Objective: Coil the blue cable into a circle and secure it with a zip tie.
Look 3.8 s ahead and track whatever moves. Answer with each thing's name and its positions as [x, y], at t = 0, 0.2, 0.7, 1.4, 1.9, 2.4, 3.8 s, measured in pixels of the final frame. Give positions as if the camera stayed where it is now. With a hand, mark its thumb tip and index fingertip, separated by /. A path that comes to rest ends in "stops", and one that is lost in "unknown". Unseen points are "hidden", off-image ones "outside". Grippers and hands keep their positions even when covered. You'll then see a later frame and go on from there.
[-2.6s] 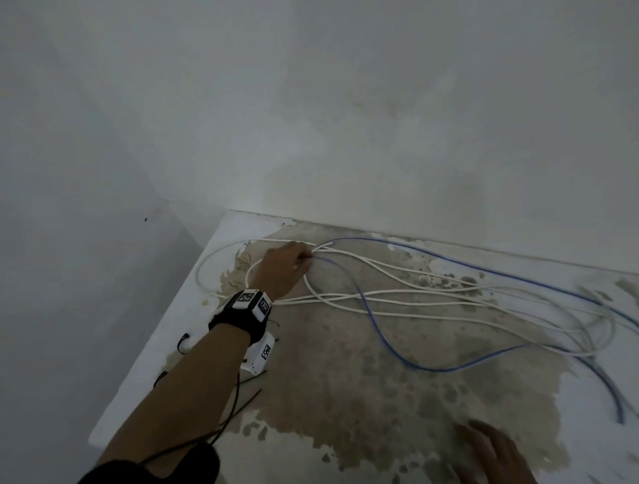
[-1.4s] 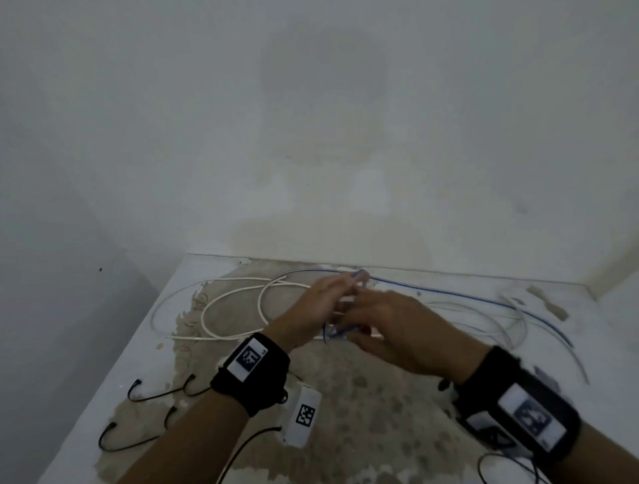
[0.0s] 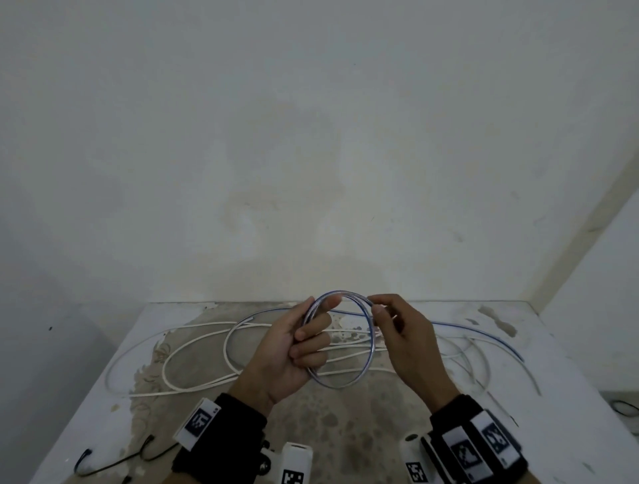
blue cable: [341, 337] [343, 337] [317, 295] [335, 304] [326, 309] [348, 331] [352, 342]
left hand: [321, 299]/[347, 299] [320, 297]/[335, 307] [278, 270]/[283, 279] [297, 276]/[308, 288] [281, 263]/[293, 270] [335, 295]/[348, 311] [329, 297]/[348, 312]
right hand: [377, 309]/[367, 307] [376, 306]/[360, 318] [391, 336]/[377, 343] [375, 369]/[362, 372] [366, 380]/[369, 382] [352, 338]/[357, 345] [366, 352]/[370, 300]

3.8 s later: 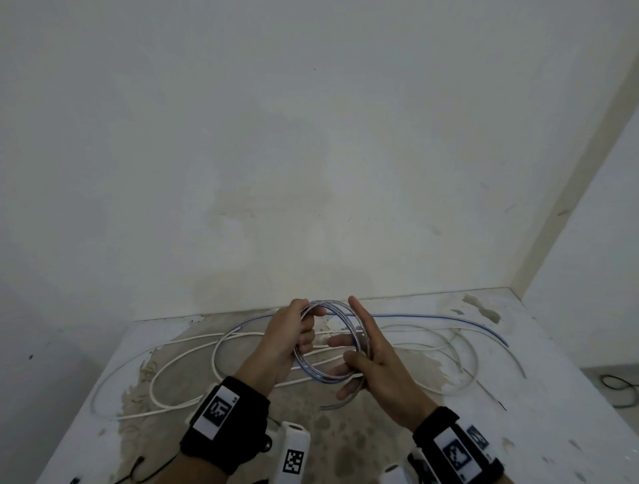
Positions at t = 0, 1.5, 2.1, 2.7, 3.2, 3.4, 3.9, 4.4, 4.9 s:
blue cable: [330, 344] [335, 321] [323, 343] [288, 359] [265, 371] [260, 384] [248, 435] [246, 455] [269, 419]
black zip tie: outside outside outside outside outside outside outside outside [254, 416]
left hand: [306, 301]/[325, 314] [305, 298]/[322, 304] [281, 325]/[301, 321] [244, 332]/[269, 340] [229, 337]/[254, 342] [231, 350]/[256, 353] [149, 481]/[165, 480] outside [230, 431]/[226, 437]
right hand: [345, 352]/[346, 301] [361, 323]/[341, 322] [355, 334]/[328, 334] [315, 338]/[278, 352] [283, 334]/[255, 350] [270, 343]/[259, 366] [267, 401]/[250, 413] [261, 425]/[249, 436] [280, 399]/[265, 415]

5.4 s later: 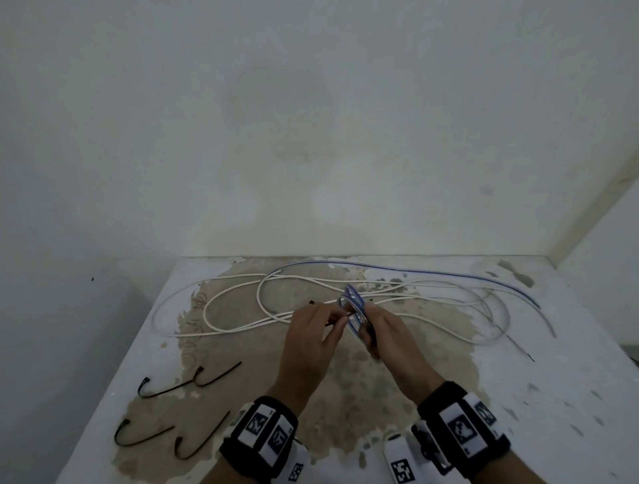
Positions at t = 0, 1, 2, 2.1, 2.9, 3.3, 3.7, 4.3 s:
blue cable: [356, 314] [382, 328] [393, 299] [393, 298] [392, 307] [400, 313] [403, 313] [395, 316]
black zip tie: [332, 319] [372, 307] [375, 279] [375, 280] [382, 319] [388, 316] [387, 301] [387, 304]
left hand: [345, 320]/[344, 316] [353, 301]/[364, 309] [378, 283]/[381, 286] [379, 284]/[382, 287] [389, 291]/[396, 306] [397, 293]/[395, 294] [390, 286]/[391, 301] [377, 283]/[382, 298]
right hand: [369, 302]/[349, 323] [398, 303]/[378, 305] [397, 292]/[391, 268] [397, 291]/[390, 268] [400, 298]/[388, 278] [406, 305]/[397, 283] [403, 304]/[396, 285] [405, 299]/[396, 296]

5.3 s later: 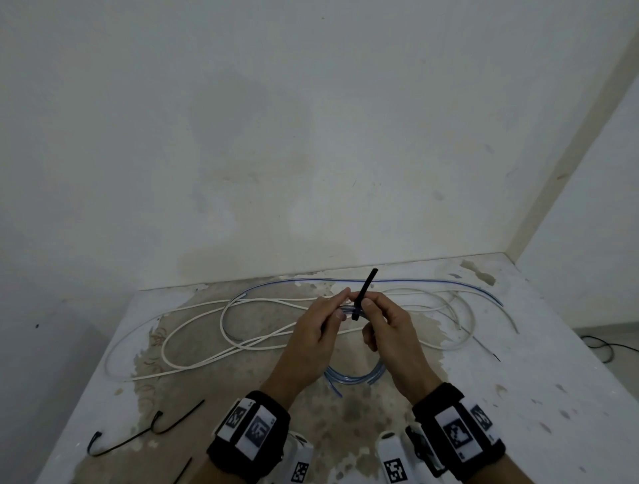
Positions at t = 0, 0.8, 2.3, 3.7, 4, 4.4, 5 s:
black zip tie: [364, 292] [360, 300] [391, 308] [368, 348] [369, 347] [363, 346] [352, 346]
left hand: [340, 311]/[349, 289] [344, 309]/[350, 303] [353, 285]/[366, 291] [360, 304]/[372, 303] [360, 303]/[362, 312] [364, 307]/[365, 323] [350, 305]/[350, 324]
right hand: [368, 300]/[350, 296] [368, 311]/[364, 301] [381, 318]/[377, 324] [367, 315]/[358, 331] [367, 317]/[359, 329] [364, 321]/[354, 327] [349, 333]/[343, 346]

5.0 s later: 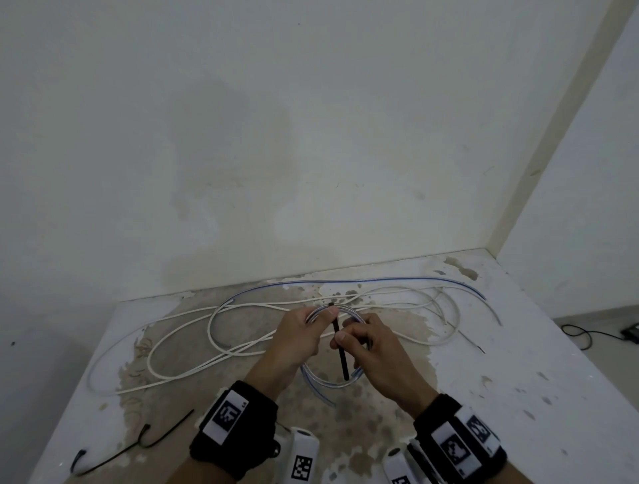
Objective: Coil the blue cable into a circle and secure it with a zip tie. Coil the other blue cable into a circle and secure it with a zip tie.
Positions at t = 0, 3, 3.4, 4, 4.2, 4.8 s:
blue cable: [333, 349] [424, 432] stops
blue cable: [334, 280] hidden hidden [331, 216] [294, 203] [316, 187]
black zip tie: [340, 346] [424, 425] stops

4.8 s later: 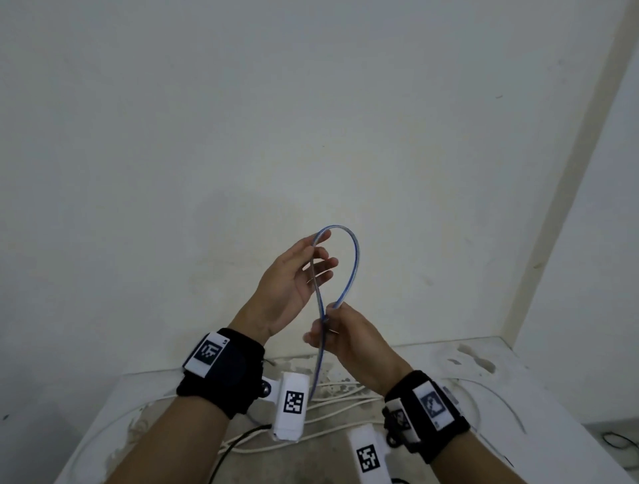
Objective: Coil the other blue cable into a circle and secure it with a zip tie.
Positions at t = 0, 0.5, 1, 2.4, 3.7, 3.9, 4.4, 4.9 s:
blue cable: [332, 279] [319, 276] [316, 295] [283, 350] [323, 410] [316, 410] [304, 393] [292, 397]
left hand: [311, 248]/[331, 237] [308, 261]/[323, 262] [311, 281]/[320, 280] [251, 295]/[254, 312] [295, 374]/[306, 386] [300, 368]/[311, 379] [289, 361]/[302, 368] [261, 366]/[268, 378]
right hand: [328, 311]/[325, 317] [324, 286]/[316, 301] [324, 286]/[336, 315] [388, 379]/[388, 392] [325, 360]/[327, 353] [311, 377]/[311, 379] [297, 455]/[299, 460] [357, 447]/[350, 450]

